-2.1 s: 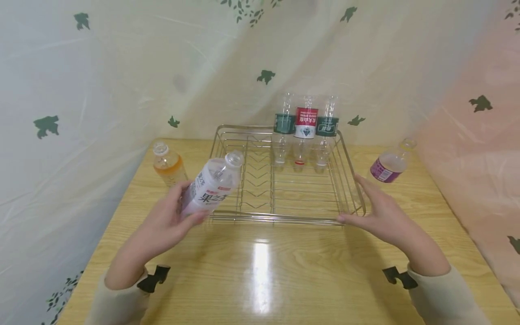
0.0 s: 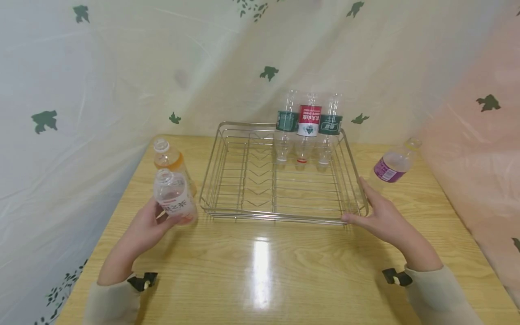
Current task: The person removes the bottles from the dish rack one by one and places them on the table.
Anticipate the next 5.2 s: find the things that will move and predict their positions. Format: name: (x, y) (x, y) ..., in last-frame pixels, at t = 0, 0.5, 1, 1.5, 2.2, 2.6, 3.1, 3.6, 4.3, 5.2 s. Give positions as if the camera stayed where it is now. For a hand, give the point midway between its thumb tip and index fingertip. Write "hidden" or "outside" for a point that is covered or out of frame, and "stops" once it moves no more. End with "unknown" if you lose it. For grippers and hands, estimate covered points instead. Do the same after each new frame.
left hand: (181, 204) (179, 203) (177, 204) (175, 205) (160, 193) (154, 186) (152, 175) (163, 167) (197, 167) (229, 154)

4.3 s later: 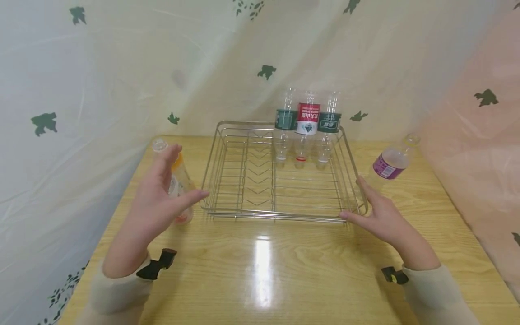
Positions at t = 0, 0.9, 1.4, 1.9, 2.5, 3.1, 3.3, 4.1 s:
left hand: (195, 167) (226, 153) (240, 145) (251, 134) (263, 129) (267, 124) (268, 124) (277, 122)

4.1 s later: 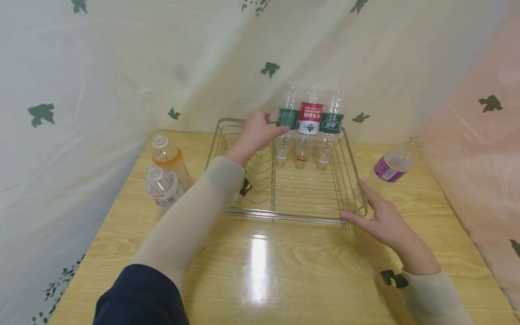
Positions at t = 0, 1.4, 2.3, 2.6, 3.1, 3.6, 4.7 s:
clear bottle with green floral label: (286, 126) (287, 126) (288, 126) (288, 126) (288, 124) (288, 119) (294, 113)
left hand: (279, 121) (284, 126) (288, 129) (290, 130) (289, 128) (288, 124) (293, 120)

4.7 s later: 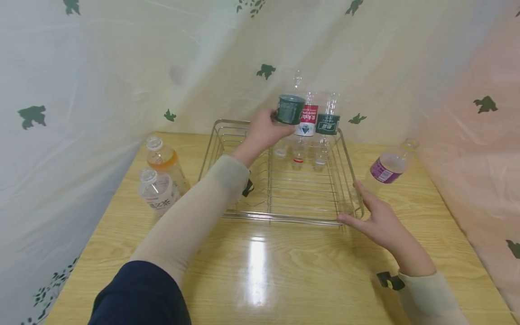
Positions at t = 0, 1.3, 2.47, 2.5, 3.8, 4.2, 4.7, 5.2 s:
clear bottle with green floral label: (288, 115) (298, 132) (299, 163) (299, 164) (287, 190) (288, 194) (293, 200) (299, 208)
left hand: (289, 121) (295, 139) (292, 167) (291, 168) (278, 190) (278, 192) (281, 200) (288, 205)

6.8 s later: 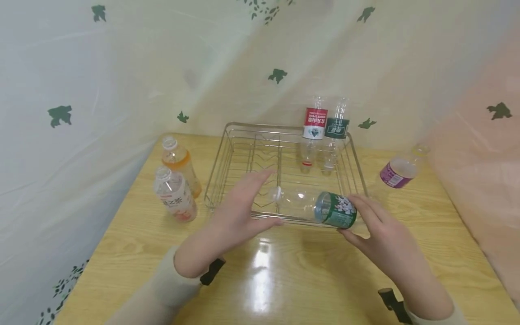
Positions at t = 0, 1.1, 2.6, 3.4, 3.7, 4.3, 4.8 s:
clear bottle with green floral label: (329, 209) (386, 183) (411, 204) (400, 203) (399, 202) (393, 204) (393, 204)
left hand: (278, 195) (226, 189) stops
right hand: (345, 213) (384, 208) (391, 213) (385, 212) (387, 212) (407, 204) (427, 194)

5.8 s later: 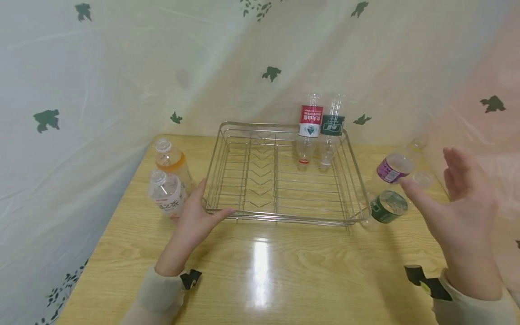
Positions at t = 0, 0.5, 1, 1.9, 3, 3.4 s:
right hand: (427, 164) (394, 156) (360, 139) (310, 128) (299, 138) (295, 139)

